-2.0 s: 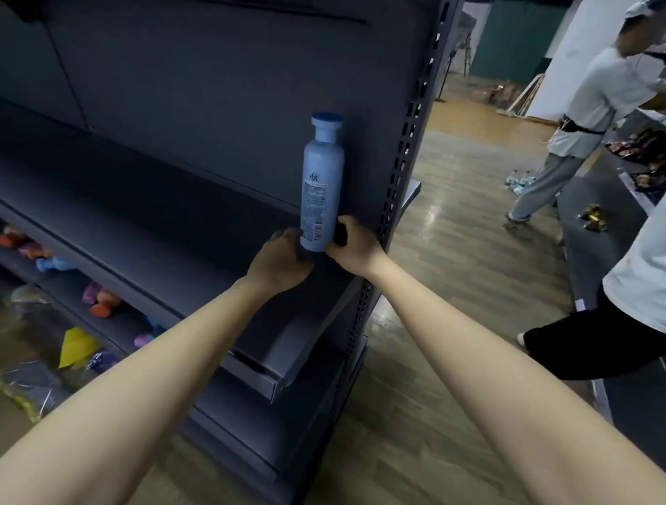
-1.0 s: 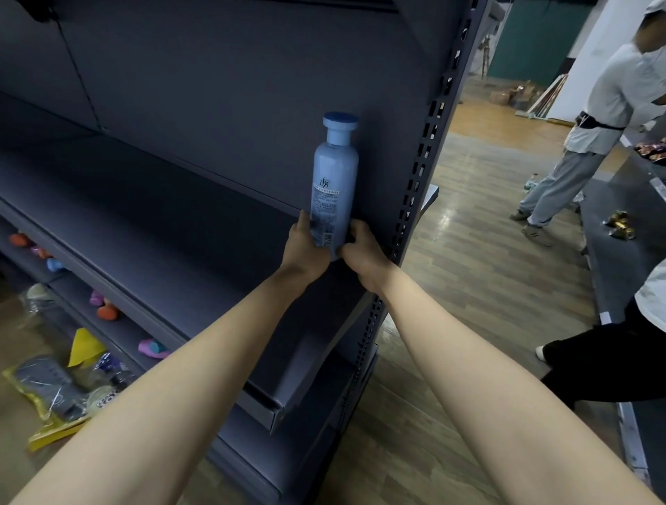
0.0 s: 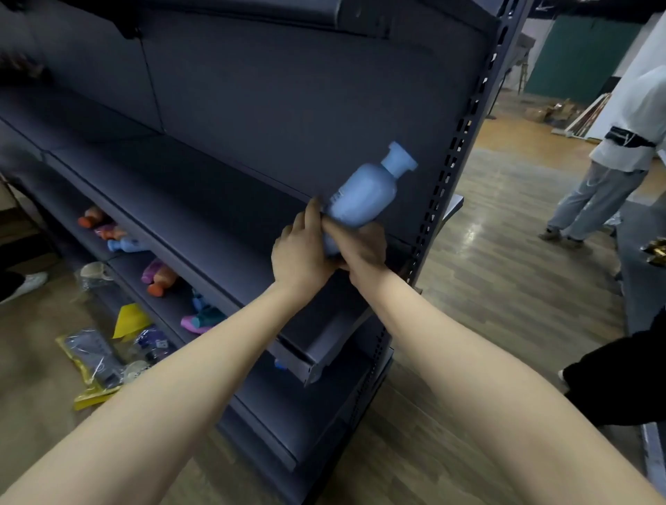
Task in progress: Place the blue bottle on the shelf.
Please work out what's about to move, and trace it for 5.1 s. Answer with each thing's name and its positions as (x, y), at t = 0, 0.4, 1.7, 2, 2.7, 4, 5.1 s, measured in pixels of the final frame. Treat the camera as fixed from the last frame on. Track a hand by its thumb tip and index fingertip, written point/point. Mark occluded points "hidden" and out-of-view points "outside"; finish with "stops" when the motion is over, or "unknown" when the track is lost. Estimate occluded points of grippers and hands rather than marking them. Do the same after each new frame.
light blue shampoo bottle: (361, 198) (259, 209) outside outside outside outside outside
left hand: (346, 253)/(317, 195) (254, 264)/(228, 212) outside outside outside outside outside
right hand: (313, 216)/(333, 213) (226, 243)/(254, 221) outside outside outside outside outside

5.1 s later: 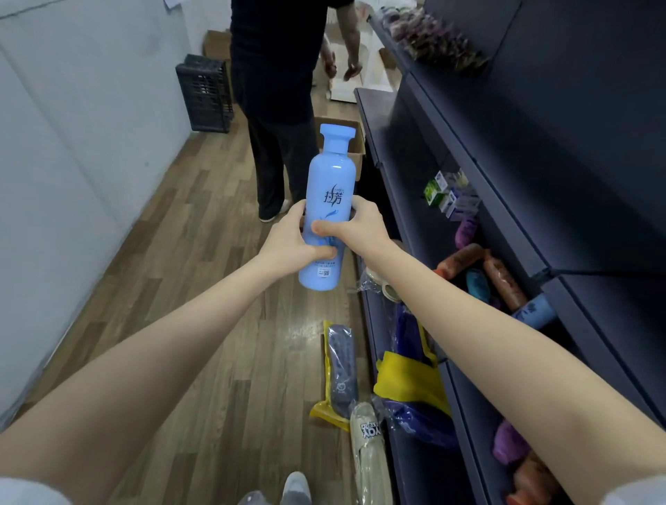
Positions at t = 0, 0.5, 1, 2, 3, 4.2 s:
light blue shampoo bottle: (328, 208) (329, 190) (306, 150) (311, 123) (375, 100) (497, 120)
left hand: (335, 250)/(326, 208) (336, 226)/(325, 189) (309, 181)/(303, 150) (310, 147)/(309, 122) (372, 122)/(375, 101) (471, 140)/(504, 121)
right hand: (313, 228)/(325, 208) (315, 207)/(326, 190) (293, 165)/(304, 154) (299, 133)/(310, 126) (362, 107)/(375, 102) (481, 117)/(514, 119)

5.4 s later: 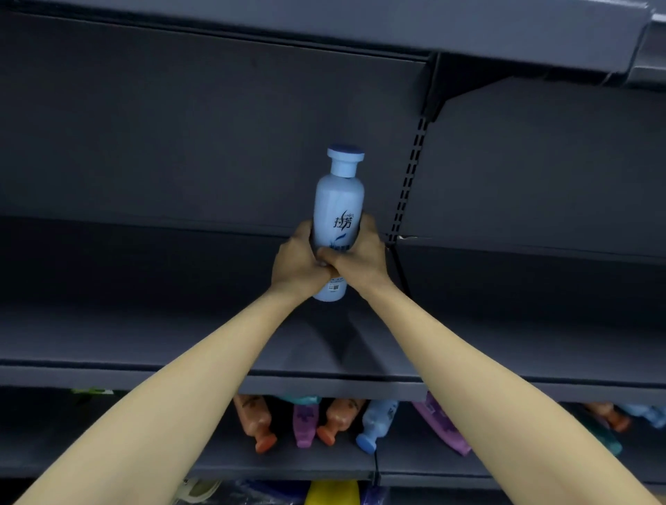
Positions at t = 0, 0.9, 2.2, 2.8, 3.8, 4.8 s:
light blue shampoo bottle: (337, 226) (335, 204) (337, 201) (336, 207) stops
left hand: (341, 264)/(326, 229) (340, 241)/(327, 200) (332, 258)/(325, 224) (305, 305)/(293, 274) (392, 393)/(361, 351) outside/(386, 472)
right hand: (320, 254)/(341, 223) (325, 232)/(341, 199) (338, 252)/(351, 240) (333, 298)/(349, 278) (422, 380)/(424, 351) (461, 497)/(458, 457)

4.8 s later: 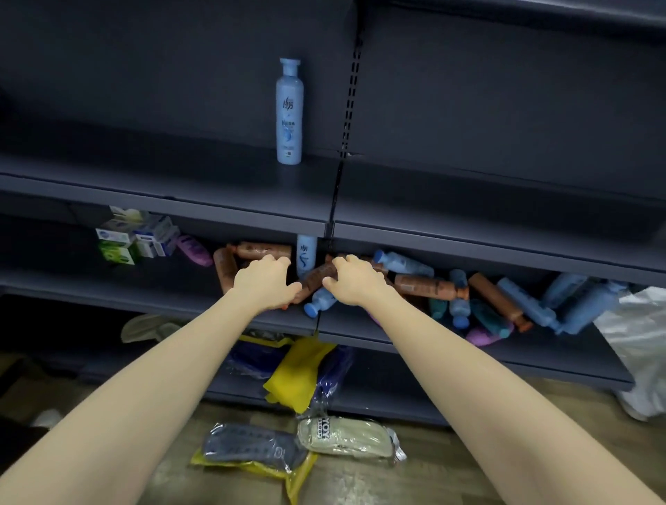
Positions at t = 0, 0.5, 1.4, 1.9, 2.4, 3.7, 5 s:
light blue shampoo bottle: (324, 299) (324, 299) (324, 299) (324, 299) (324, 299) (331, 289) (346, 305)
left hand: (299, 282)/(285, 267) (287, 310)/(276, 296) (296, 345)/(288, 332) (301, 346)/(295, 334) (306, 330)/(303, 318) (300, 333)/(310, 306) (294, 308)/(306, 284)
right hand: (325, 277)/(336, 269) (313, 306)/(326, 301) (314, 336)/(326, 331) (312, 335)/(321, 329) (310, 325)/(315, 310) (314, 311)/(311, 303) (345, 294)/(349, 291)

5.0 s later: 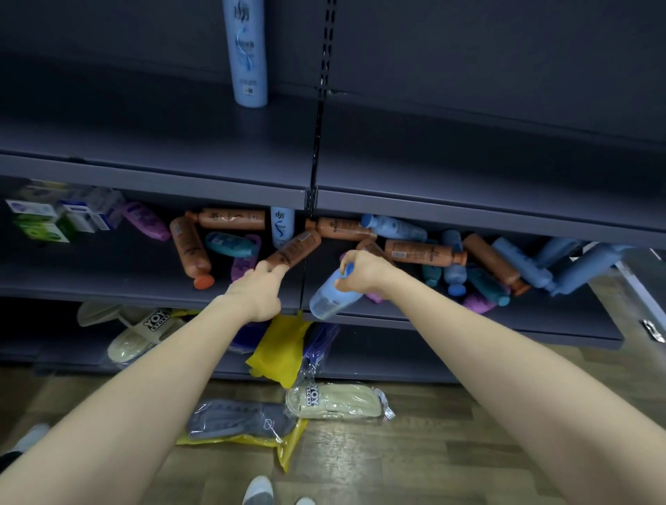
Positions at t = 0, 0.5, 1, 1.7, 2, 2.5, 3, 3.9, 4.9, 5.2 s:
light blue shampoo bottle: (336, 294) (345, 283) (345, 231) (365, 108) (327, 105) (301, 100) (318, 122) (357, 162) (305, 90) (297, 85)
left hand: (271, 298)/(285, 266) (276, 268)/(293, 236) (311, 290)/(332, 235) (334, 225)/(369, 166) (302, 210)/(336, 150) (298, 191)/(301, 127) (327, 199)/(305, 150) (377, 237)/(351, 192) (316, 147)/(300, 109) (307, 134)/(291, 98)
right hand: (335, 280)/(339, 274) (377, 241)/(360, 253) (400, 137)/(368, 156) outside outside outside (345, 192)/(333, 136) (339, 207)/(360, 176) (281, 124)/(302, 102) (271, 113)/(293, 95)

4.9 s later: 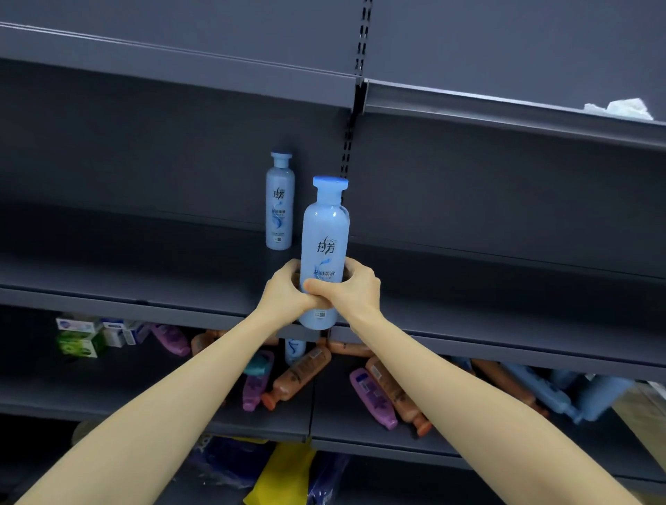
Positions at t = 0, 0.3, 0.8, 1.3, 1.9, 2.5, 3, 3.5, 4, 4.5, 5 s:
light blue shampoo bottle: (324, 255) (315, 245) (314, 234) (311, 226) (312, 225) (312, 221) (313, 210) stops
left hand: (332, 301)/(320, 270) (324, 286)/(312, 256) (319, 272)/(309, 248) (281, 252)/(285, 236) (287, 241)/(269, 224) stops
right hand: (306, 284)/(321, 267) (298, 270)/(314, 256) (296, 255)/(313, 244) (295, 249)/(308, 237) (295, 248)/(308, 234) (297, 243)/(310, 233) (298, 228)/(311, 221) (298, 226)/(309, 217) (298, 227)/(312, 218) stops

